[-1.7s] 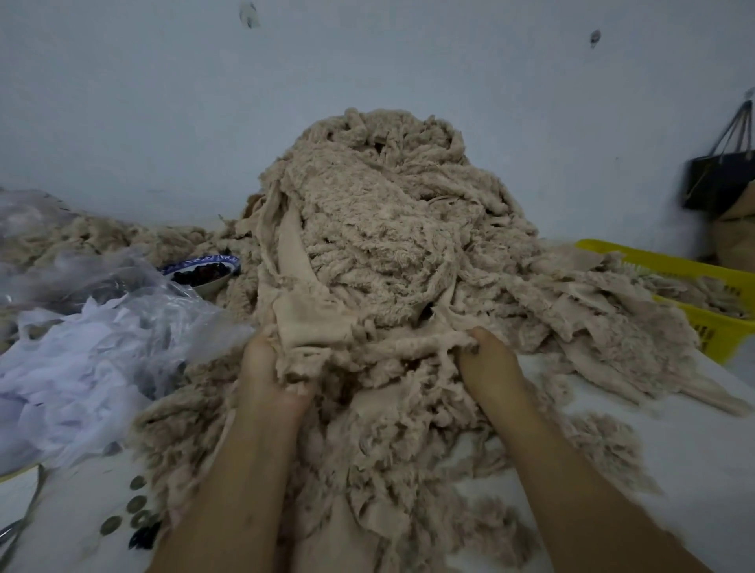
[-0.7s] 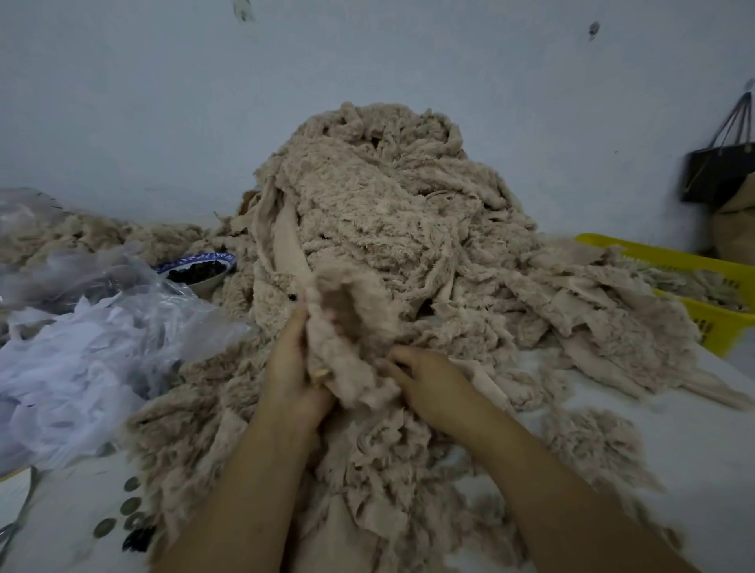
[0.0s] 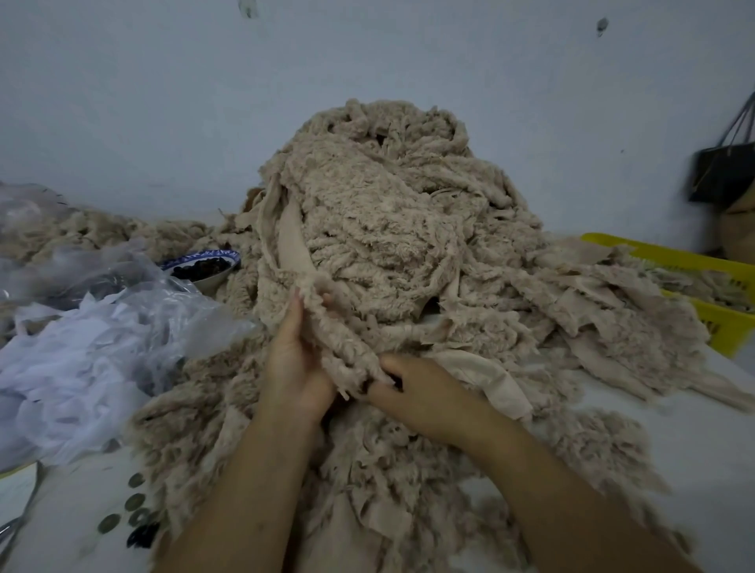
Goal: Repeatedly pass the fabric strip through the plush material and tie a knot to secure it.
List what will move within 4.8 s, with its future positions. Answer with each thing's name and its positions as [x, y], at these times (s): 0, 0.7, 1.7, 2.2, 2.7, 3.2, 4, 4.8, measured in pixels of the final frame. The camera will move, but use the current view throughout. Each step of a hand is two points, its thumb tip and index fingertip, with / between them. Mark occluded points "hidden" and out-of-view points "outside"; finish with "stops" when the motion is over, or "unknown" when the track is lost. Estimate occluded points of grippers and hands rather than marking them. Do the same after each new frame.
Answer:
beige plush fabric piece: [336, 337] [366, 314] [372, 325] [368, 314] [396, 321] [347, 315] [381, 344] [409, 326]
left hand: [304, 288]/[330, 288] [285, 300]/[300, 291] [377, 310]/[391, 321] [388, 315]/[394, 330] [383, 313]/[386, 319] [319, 300]/[336, 297] [339, 288]/[392, 308] [400, 322]/[408, 321]
right hand: [360, 380]/[380, 388] [445, 296]/[424, 304] [387, 320]/[381, 337] [382, 317]/[373, 333] [457, 295]/[444, 295] [474, 303]/[465, 321] [403, 307]/[397, 329] [409, 302]/[409, 295]

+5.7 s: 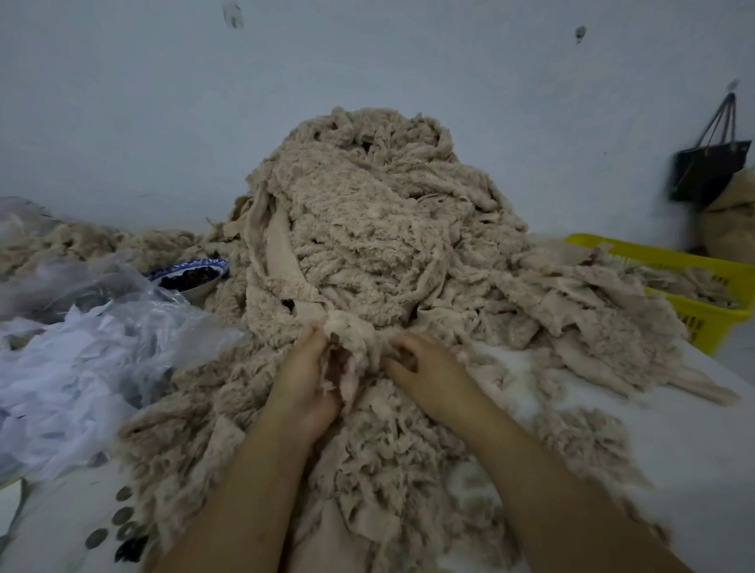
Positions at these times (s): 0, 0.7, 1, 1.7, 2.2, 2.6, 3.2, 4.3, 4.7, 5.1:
beige plush fabric piece: [352, 348] [325, 322] [341, 313] [367, 325] [313, 332] [349, 341] [350, 339] [398, 323] [388, 334] [395, 336]
left hand: [338, 325]/[354, 316] [291, 305]/[301, 296] [271, 301]/[287, 301] [302, 288]/[334, 312] [264, 317]/[274, 302] [303, 309]/[323, 305] [332, 310]/[338, 296] [339, 314]/[353, 306] [319, 314]/[333, 326] [397, 345]/[394, 359]
right hand: [382, 355]/[379, 351] [378, 364]/[397, 371] [432, 325]/[429, 319] [447, 338]/[438, 336] [483, 333]/[463, 329] [395, 318]/[407, 323] [420, 323]/[437, 338] [445, 293]/[415, 312] [450, 285]/[423, 318] [430, 286]/[414, 334]

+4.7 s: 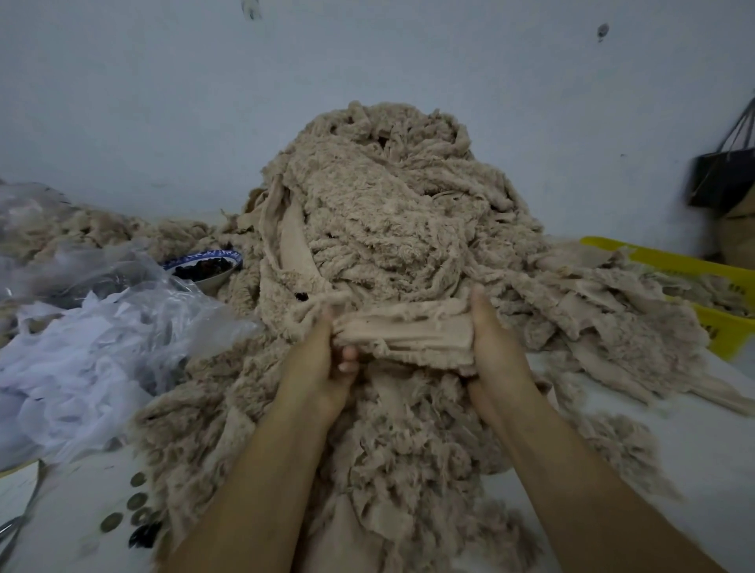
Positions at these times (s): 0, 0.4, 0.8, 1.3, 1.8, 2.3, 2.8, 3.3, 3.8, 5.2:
beige plush fabric piece: [403, 331] [411, 333] [380, 353] [401, 349] [380, 351] [397, 350] [399, 345] [371, 339] [403, 345] [406, 339]
left hand: [334, 308]/[348, 321] [413, 342]/[410, 356] [379, 313]/[395, 318] [381, 303]/[403, 319] [383, 305]/[406, 328] [392, 313]/[405, 340] [404, 315]/[426, 333] [349, 307]/[383, 296] [439, 339]/[434, 376] [381, 299]/[399, 323]
right hand: [469, 283]/[439, 316] [449, 284]/[429, 332] [407, 313]/[411, 364] [451, 295]/[444, 329] [380, 331]/[392, 342] [413, 308]/[409, 348] [420, 295]/[408, 343] [374, 333]/[388, 355] [420, 301]/[413, 332] [449, 292]/[419, 319]

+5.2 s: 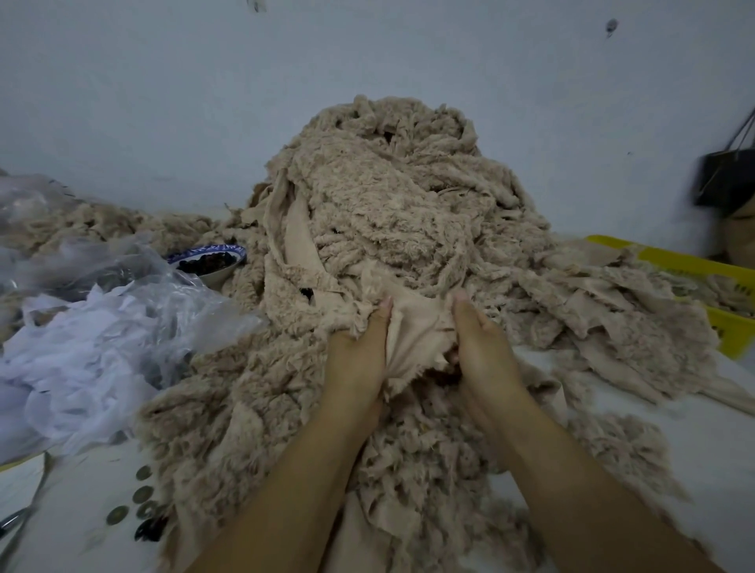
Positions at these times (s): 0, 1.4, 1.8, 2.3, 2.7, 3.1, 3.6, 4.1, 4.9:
beige plush fabric piece: [413, 334] [377, 326] [376, 322] [358, 324] [360, 324] [340, 323] [366, 323] [371, 324] [358, 354]
left hand: [388, 294]/[406, 319] [355, 279]/[368, 306] [353, 286]/[378, 310] [322, 286]/[354, 297] [323, 294]/[353, 294] [311, 285]/[345, 284] [355, 289]/[382, 279] [358, 306]/[374, 300] [298, 298]/[322, 290]
right hand: [456, 288]/[426, 314] [498, 297]/[482, 295] [387, 318]/[391, 348] [440, 292]/[411, 353] [392, 316]/[402, 351] [457, 292]/[466, 352] [396, 326]/[417, 350] [389, 336]/[395, 306] [492, 299]/[497, 324]

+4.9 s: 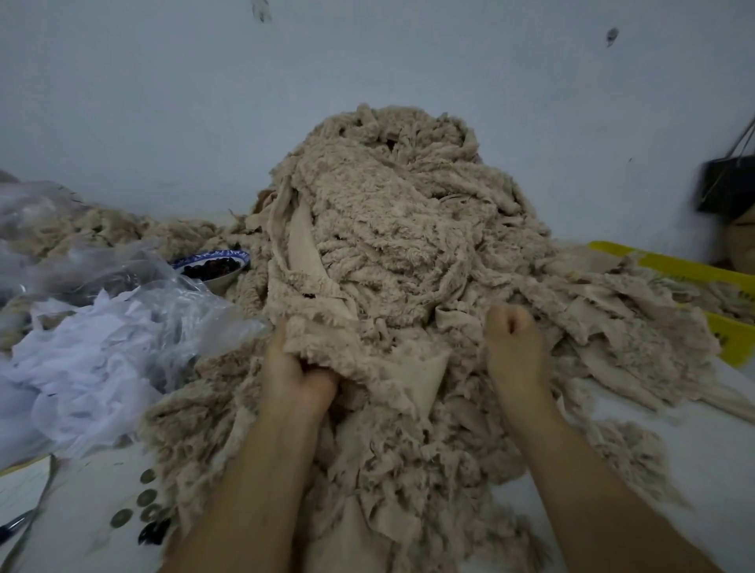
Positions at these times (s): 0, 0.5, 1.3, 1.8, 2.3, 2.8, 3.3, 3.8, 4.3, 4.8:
beige plush fabric piece: [360, 360] [375, 332] [421, 321] [421, 338] [431, 346] [430, 342] [393, 337] [628, 237] hidden hidden
beige plush fabric piece: hidden hidden hidden hidden hidden hidden hidden hidden [394, 346] [404, 334]
left hand: [301, 304]/[324, 296] [346, 315]/[335, 318] [435, 318]/[432, 331] [383, 314]/[391, 324] [399, 321]/[421, 327] [432, 322]/[443, 330] [370, 297]/[392, 309] [465, 376]/[456, 344] [355, 311]/[369, 322] [365, 321]/[371, 327]
right hand: [493, 306]/[498, 331] [396, 327]/[386, 337] [440, 306]/[417, 331] [467, 293]/[421, 332] [472, 283]/[439, 296] [438, 297]/[426, 317] [391, 325]/[393, 313] [527, 276]/[498, 281] [424, 318]/[420, 339] [465, 292]/[463, 330]

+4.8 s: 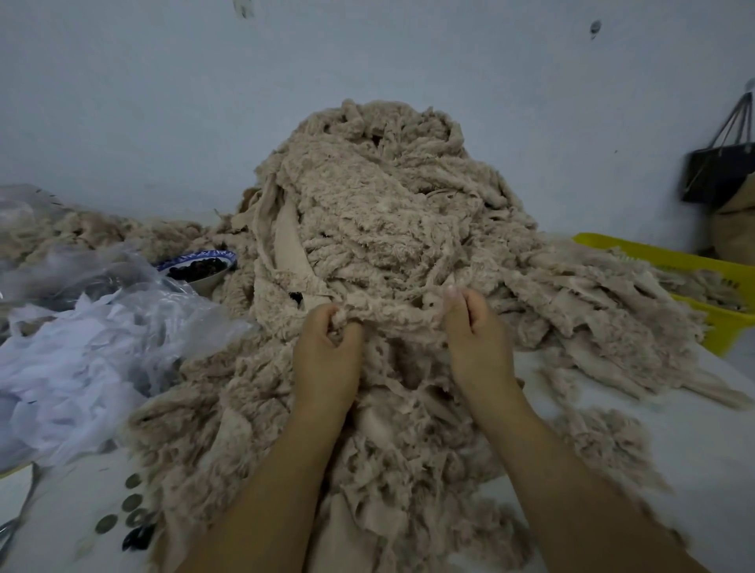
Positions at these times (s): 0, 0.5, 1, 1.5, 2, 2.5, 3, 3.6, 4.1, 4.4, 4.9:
beige plush fabric piece: [389, 331] [368, 401] [385, 367] [412, 349] [455, 304] [411, 323] [399, 329] [395, 333] [339, 349] [348, 333] [402, 320]
left hand: [351, 319]/[356, 325] [378, 307]/[386, 348] [361, 317]/[381, 322] [311, 297]/[348, 322] [438, 359]/[436, 309] [371, 315]/[394, 300] [360, 298]/[380, 307] [372, 309]/[386, 312] [316, 315]/[308, 326] [354, 310]/[382, 312] [397, 305]/[400, 289]
right hand: [448, 287]/[448, 325] [368, 345]/[353, 378] [407, 307]/[400, 329] [485, 275]/[456, 289] [448, 288]/[433, 302] [466, 280]/[424, 286] [465, 285]/[454, 276] [442, 309]/[420, 304] [446, 333]/[447, 352] [351, 351]/[366, 352] [413, 297]/[401, 319]

